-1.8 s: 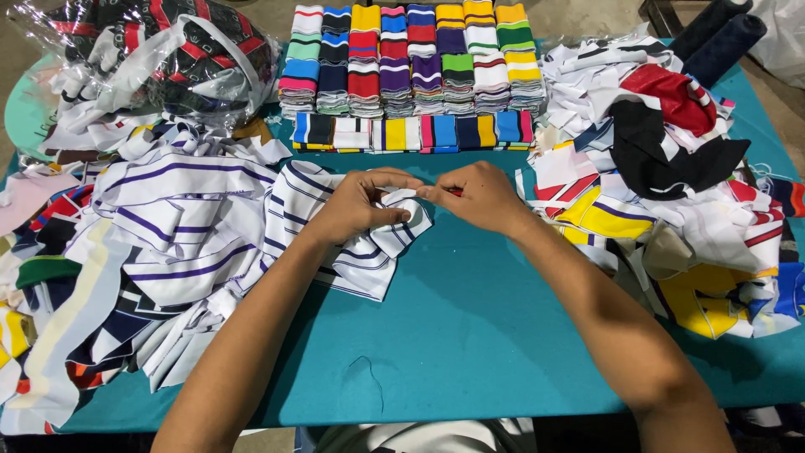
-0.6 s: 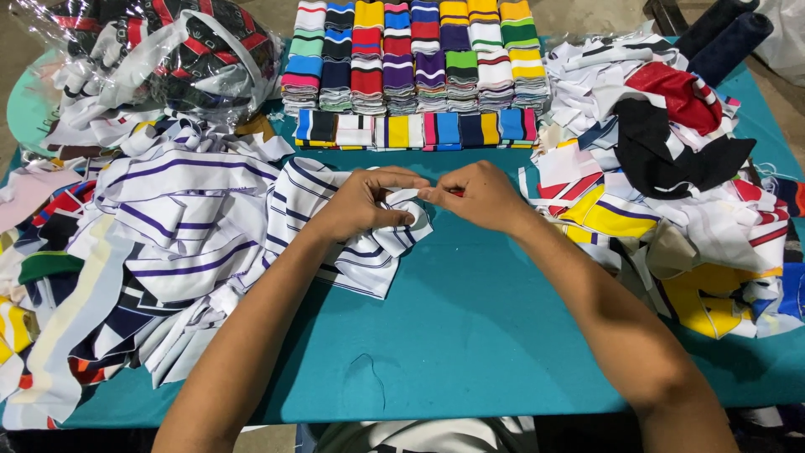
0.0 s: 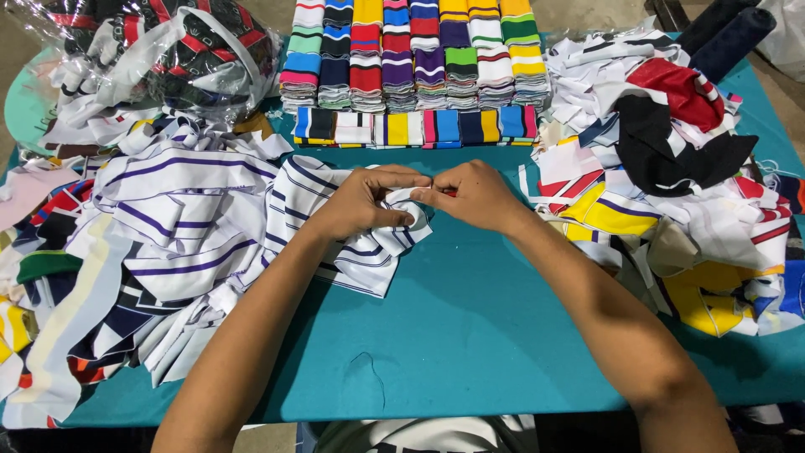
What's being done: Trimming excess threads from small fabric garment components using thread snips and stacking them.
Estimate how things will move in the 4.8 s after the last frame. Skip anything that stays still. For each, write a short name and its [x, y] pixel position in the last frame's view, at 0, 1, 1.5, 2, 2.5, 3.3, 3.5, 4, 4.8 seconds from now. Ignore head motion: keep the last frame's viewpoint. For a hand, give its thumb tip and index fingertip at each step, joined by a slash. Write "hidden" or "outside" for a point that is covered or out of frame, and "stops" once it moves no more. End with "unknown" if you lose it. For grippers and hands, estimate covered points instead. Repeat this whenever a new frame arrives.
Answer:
white fabric piece with navy stripes: [356, 243] [369, 250] [366, 209] [367, 229] [436, 175] [360, 181] [381, 221] [354, 196] [335, 186]
red-handled thread snips: [448, 193] [458, 156] [467, 152] [429, 193] [611, 84] [446, 156] [446, 151] [490, 118] [441, 171]
left hand: [413, 220]/[429, 178] [435, 202]/[431, 138] [356, 159]/[347, 183] [396, 172]/[385, 192] [323, 187]/[329, 193] [397, 151]/[422, 203] [376, 155]/[381, 168] [421, 264]/[442, 303] [368, 155]/[379, 165]
right hand: [419, 189]/[450, 211] [434, 178]/[435, 175] [453, 173]/[463, 172] [414, 224]/[420, 217] [565, 129]/[541, 90] [409, 178]/[401, 150] [410, 176]/[412, 147] [456, 130]/[444, 105] [426, 188]/[422, 177]

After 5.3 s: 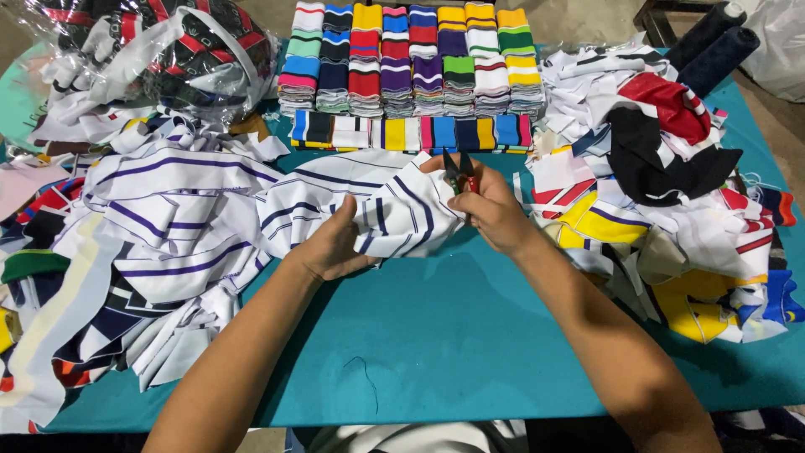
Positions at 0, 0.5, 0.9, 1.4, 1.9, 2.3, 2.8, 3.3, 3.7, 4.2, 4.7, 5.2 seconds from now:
white fabric piece with navy stripes: [365, 204] [352, 202] [344, 195] [345, 198] [355, 197] [335, 191] [340, 195] stops
red-handled thread snips: [462, 177] [434, 190] [436, 179] [431, 186] [427, 174] [404, 206] [413, 199] [412, 197] [413, 192] stops
left hand: [357, 193]/[396, 203] [412, 193]/[389, 192] [384, 175]/[366, 189] [402, 176]/[383, 199] [363, 153]/[344, 180] [392, 180]/[352, 159] [404, 183]/[353, 171] [392, 177]/[364, 167] [391, 181]/[360, 169] [396, 181]/[357, 167] stops
right hand: [444, 199]/[425, 162] [427, 208]/[404, 167] [428, 193]/[412, 160] [419, 198]/[406, 159] [441, 173]/[418, 188] [416, 190]/[408, 237] [419, 189]/[400, 217] [420, 188]/[405, 218] [422, 187]/[407, 216] stops

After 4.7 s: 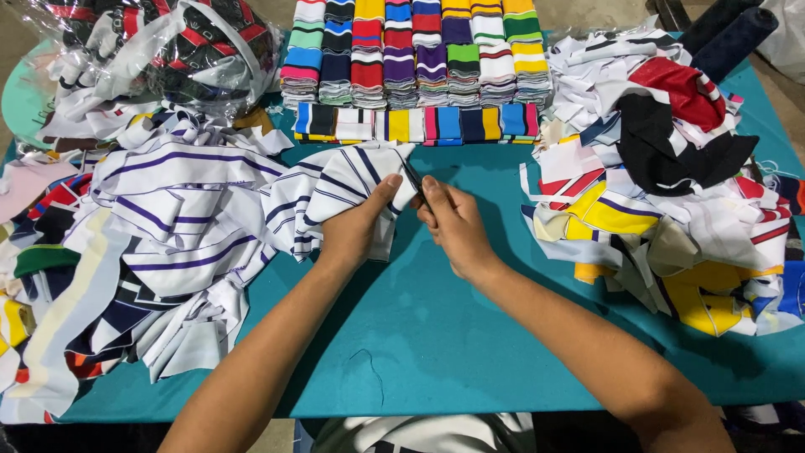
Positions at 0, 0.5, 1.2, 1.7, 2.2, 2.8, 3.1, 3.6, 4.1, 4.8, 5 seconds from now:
white fabric piece with navy stripes: [337, 193] [341, 192] [343, 192] [347, 194] [347, 194] [349, 194] [350, 195] [350, 195] [353, 196] [359, 197] [381, 182]
red-handled thread snips: [415, 182] [417, 181] [417, 179] [425, 185] [427, 186] [432, 189] [434, 193] [434, 195] [435, 196] [462, 165] [508, 135]
left hand: [405, 179]/[360, 167] [402, 178]/[356, 164] [401, 180]/[365, 161] [424, 184]/[380, 163] [426, 183]/[375, 167] [425, 190]/[388, 171] [433, 194]/[396, 172] [429, 195]/[397, 185] [426, 195]/[406, 193] [433, 207]/[411, 191] [396, 177]/[388, 208]
right hand: [427, 175]/[415, 214] [427, 177]/[416, 214] [427, 176]/[422, 216] [425, 174]/[428, 216] [428, 173]/[429, 217] [433, 175]/[435, 218] [432, 170]/[434, 214] [435, 173]/[441, 219] [438, 171]/[442, 216] [430, 169]/[445, 188] [480, 134]/[495, 150]

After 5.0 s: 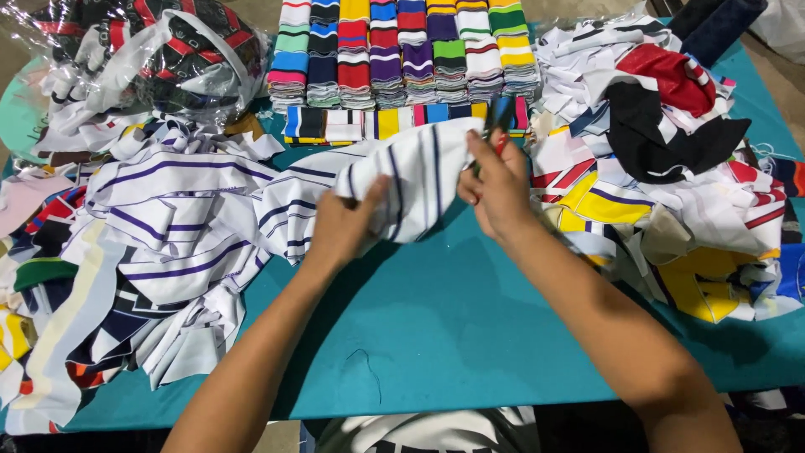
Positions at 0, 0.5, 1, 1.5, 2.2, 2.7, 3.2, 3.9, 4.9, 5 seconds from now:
white fabric piece with navy stripes: [371, 182] [345, 189] [380, 216] [376, 219] [359, 211] [358, 219] stops
red-handled thread snips: [496, 130] [432, 177] [435, 175] [441, 174] [435, 174] [412, 199] [427, 194] stops
left hand: [385, 177]/[379, 208] [397, 187]/[408, 216] [396, 186]/[372, 174] [396, 190]/[397, 161] [399, 223]/[405, 214] [377, 190]/[378, 181] [379, 190]/[380, 181] [382, 187]/[384, 178] [385, 194]/[387, 183] [384, 197]/[387, 185]
right hand: [468, 131]/[483, 146] [407, 189]/[429, 205] [404, 180]/[412, 200] [405, 177]/[403, 180] [408, 180]/[403, 185] [421, 184]/[428, 227] [418, 176]/[430, 222] [415, 175]/[434, 219] [408, 180]/[435, 223] [409, 180]/[438, 223]

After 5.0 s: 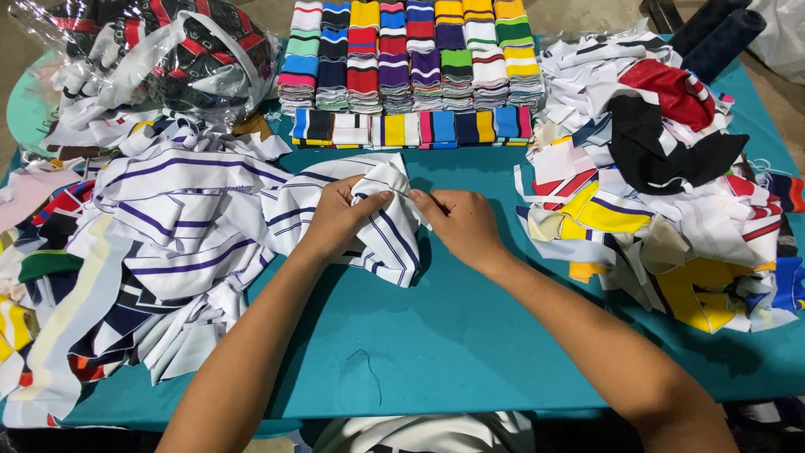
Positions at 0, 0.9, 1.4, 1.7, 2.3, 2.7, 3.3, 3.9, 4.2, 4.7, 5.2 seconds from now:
left hand: [390, 199]/[393, 188] [397, 202]/[398, 193] [397, 207]/[398, 195] [399, 207]/[398, 194] [401, 211]/[400, 191] [400, 212]/[400, 190] [404, 214]/[404, 190] [402, 213]/[402, 188] [404, 218]/[405, 189] stops

